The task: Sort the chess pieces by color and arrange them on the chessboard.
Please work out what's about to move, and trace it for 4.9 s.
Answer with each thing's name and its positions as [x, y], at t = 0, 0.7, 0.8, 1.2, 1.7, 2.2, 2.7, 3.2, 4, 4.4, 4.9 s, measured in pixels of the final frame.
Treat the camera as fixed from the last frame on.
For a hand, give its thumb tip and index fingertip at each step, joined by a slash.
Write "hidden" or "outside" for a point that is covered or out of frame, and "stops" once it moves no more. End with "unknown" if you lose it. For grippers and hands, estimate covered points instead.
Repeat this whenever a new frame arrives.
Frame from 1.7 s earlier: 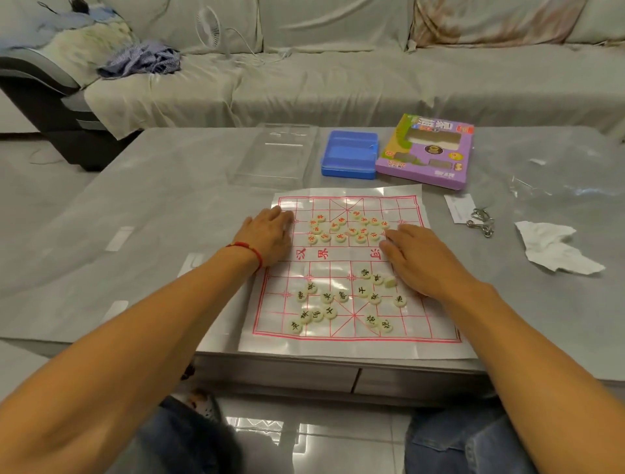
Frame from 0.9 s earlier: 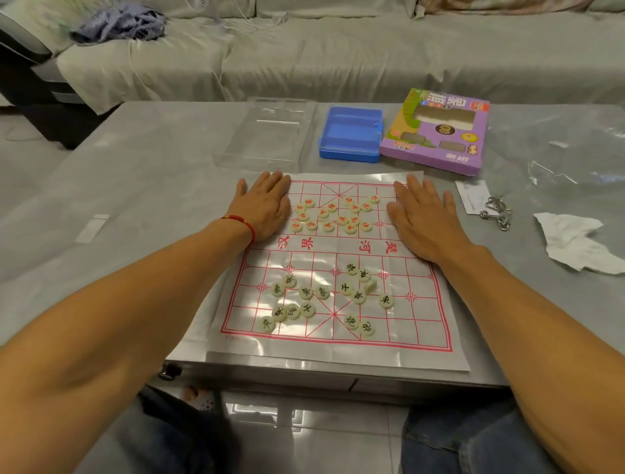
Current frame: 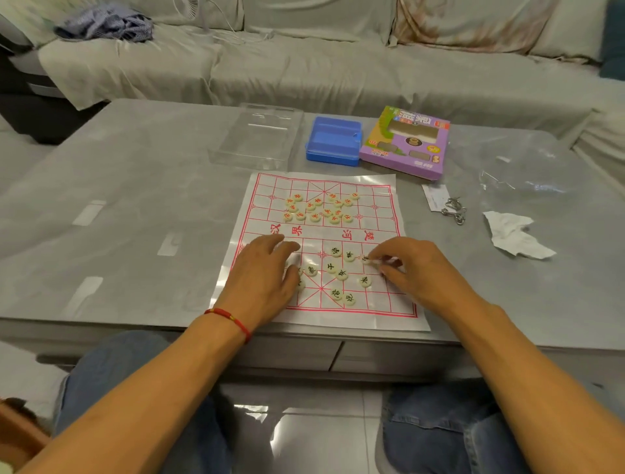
black horse chess piece: [369, 260] [376, 259] [392, 267] [401, 302] [395, 305] [393, 310] stops
black cannon chess piece: [349, 298] [349, 298] [349, 298] [349, 298] [349, 298] [349, 298] [349, 298] [391, 274] [386, 277] stops
left hand: [297, 263]/[296, 244] [320, 253]/[320, 236] [323, 262]/[324, 245] [343, 297]/[347, 279] [323, 280]/[315, 258] [323, 277]/[313, 258] [319, 276]/[311, 262] [319, 279]/[316, 265] [333, 286]/[334, 269] [330, 286]/[330, 270] [327, 301]/[327, 284]
right hand: [375, 266]/[369, 256] [368, 261]/[366, 249] [386, 273]/[385, 261] [392, 312]/[399, 289] [385, 312]/[394, 294] [391, 317]/[392, 300] [359, 303]/[358, 284] [380, 279]/[390, 269] [383, 280]/[385, 267] [374, 281]/[381, 264] [403, 288]/[406, 279]

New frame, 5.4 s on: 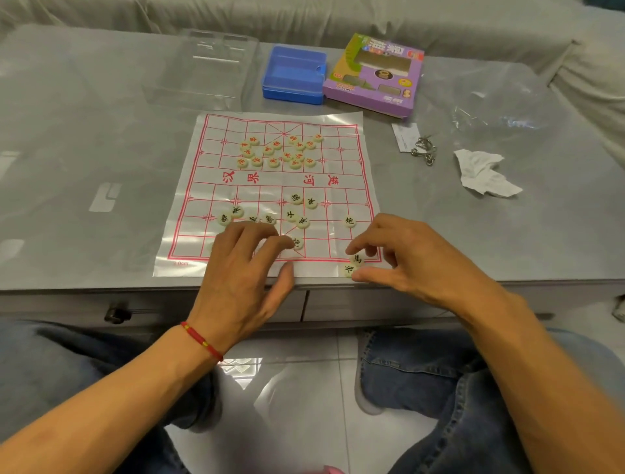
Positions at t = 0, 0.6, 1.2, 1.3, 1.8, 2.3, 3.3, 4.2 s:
black chariot chess piece: [351, 270] [387, 248] [383, 257] stops
black cannon chess piece: [225, 219] [225, 219] [225, 219] [225, 219] [225, 219] [219, 215] [210, 208] [207, 216]
left hand: [288, 263]/[281, 243] [290, 261]/[289, 243] [289, 261]/[288, 244] [289, 262]/[288, 244] [289, 260]/[287, 243] [246, 240]/[249, 224] [189, 236]/[183, 208] [191, 233]/[190, 199]
right hand: [354, 275]/[347, 248] [386, 258]/[377, 239] [382, 264]/[381, 247] [381, 266]/[382, 248] [358, 263]/[357, 244] [316, 249]/[318, 226] [193, 214]/[197, 201] [214, 215]/[213, 193]

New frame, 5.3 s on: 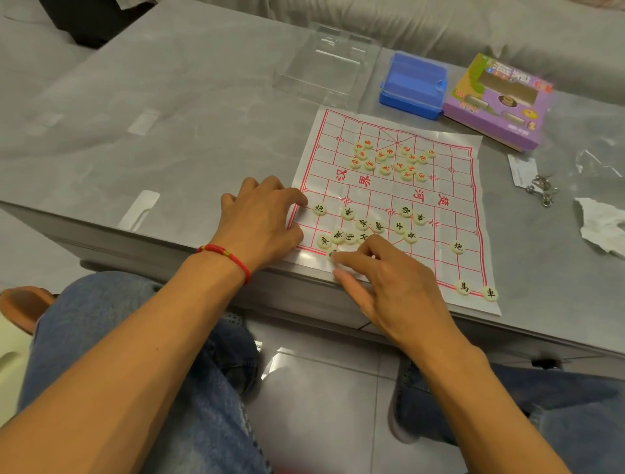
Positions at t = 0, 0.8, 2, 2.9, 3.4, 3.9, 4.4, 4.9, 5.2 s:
black horse chess piece: [351, 237] [351, 237] [313, 246] stops
black advisor chess piece: [363, 237] [363, 237] hidden [368, 238] [363, 262] stops
left hand: [304, 221]/[304, 195] [301, 224]/[304, 198] [291, 223]/[302, 197] [304, 219]/[302, 203] [304, 221]/[303, 204] [306, 222]/[303, 204] [306, 222]/[303, 203] [304, 212]/[302, 193] [305, 203]/[302, 188]
right hand: [337, 271]/[335, 259] [358, 245]/[354, 230] [318, 250]/[303, 228] [368, 237]/[372, 225] [366, 270]/[361, 248] [360, 265]/[365, 247] [363, 264]/[366, 249] [427, 230]/[432, 215] [394, 223]/[405, 211]

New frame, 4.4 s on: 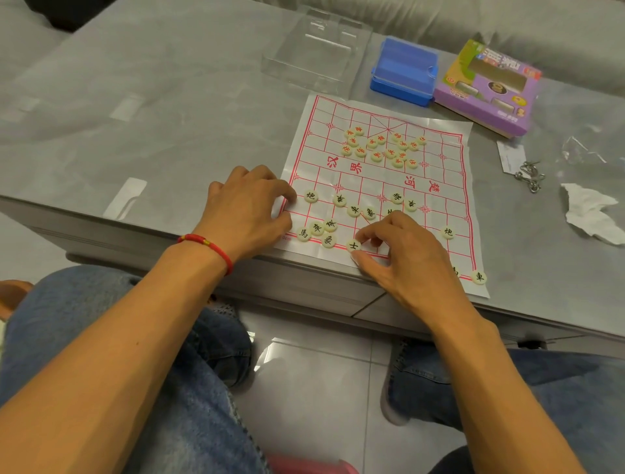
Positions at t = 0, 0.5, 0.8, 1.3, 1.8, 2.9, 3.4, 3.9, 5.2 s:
black advisor chess piece: hidden [391, 214] [391, 213] [409, 249] [406, 261] stops
black general chess piece: [397, 198] [397, 198] [397, 198] [397, 198] [397, 198] [395, 195] [373, 247] [375, 250] [379, 252]
black soldier chess piece: [411, 205] [411, 205] [411, 205] [411, 205] [411, 205] [411, 205] [411, 205] [411, 205] [471, 188]
left hand: [297, 209]/[293, 191] [294, 199]/[293, 180] [295, 190]/[292, 175] [342, 215]/[345, 198] [341, 220]/[344, 201] [401, 191]/[407, 180] [383, 250]/[385, 232] [383, 252]/[383, 229] [415, 216]/[411, 197]
right hand: [354, 251]/[357, 236] [418, 216]/[422, 201] [385, 210]/[396, 198] [406, 253]/[400, 230] [406, 270]/[408, 249] [434, 200]/[430, 190] [434, 214]/[428, 203] [436, 223]/[431, 209] [465, 190]/[469, 186]

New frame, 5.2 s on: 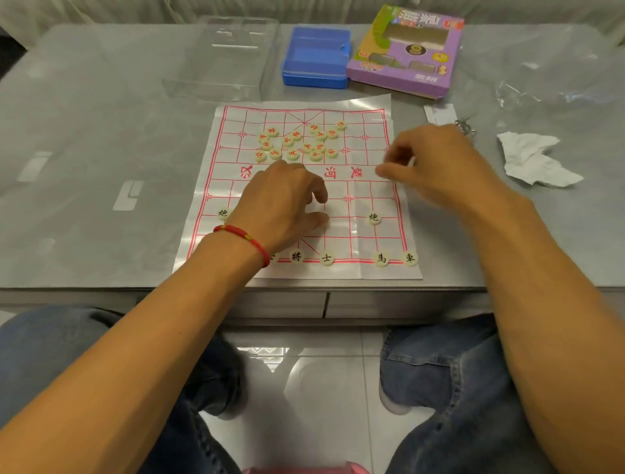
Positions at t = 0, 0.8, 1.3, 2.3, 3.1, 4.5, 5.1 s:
black soldier chess piece: [385, 166] [401, 196] [400, 197] [399, 198] [397, 197] [382, 194] [382, 194]
black soldier chess piece: hidden hidden [324, 219] [347, 196] [346, 196] hidden hidden
black soldier chess piece: hidden hidden hidden hidden hidden [251, 210] [258, 191]
left hand: [331, 209]/[327, 190] [335, 213]/[329, 194] [326, 214]/[320, 194] [353, 198]/[364, 166] [348, 197]/[363, 162] [235, 200]/[246, 182] [266, 193]/[266, 177]
right hand: [375, 170]/[383, 164] [399, 201]/[396, 186] [397, 201]/[402, 187] [409, 181]/[406, 175] [397, 197]/[392, 186] [259, 221]/[260, 202] [292, 176]/[292, 162]

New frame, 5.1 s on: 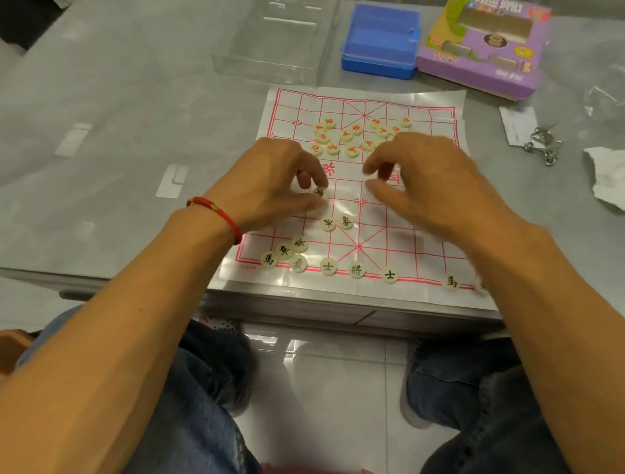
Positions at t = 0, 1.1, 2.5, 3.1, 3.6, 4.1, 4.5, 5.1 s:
black soldier chess piece: [320, 193] [361, 201] [362, 202] hidden hidden [360, 201] hidden hidden
black soldier chess piece: [300, 244] [300, 244] [300, 244] [300, 244] [299, 243] [304, 216] [308, 196] hidden
left hand: [328, 194]/[328, 176] [363, 202]/[369, 183] [288, 208]/[286, 190] [282, 219]/[286, 200] [291, 247]/[285, 234] [293, 218]/[289, 211] [263, 179]/[266, 169] [255, 182]/[259, 170]
right hand: [362, 179]/[361, 162] [402, 165]/[399, 160] [365, 180]/[359, 175] [349, 202]/[344, 195] [298, 246]/[286, 229] [342, 180]/[362, 172] [288, 197]/[314, 187] [291, 193]/[297, 172]

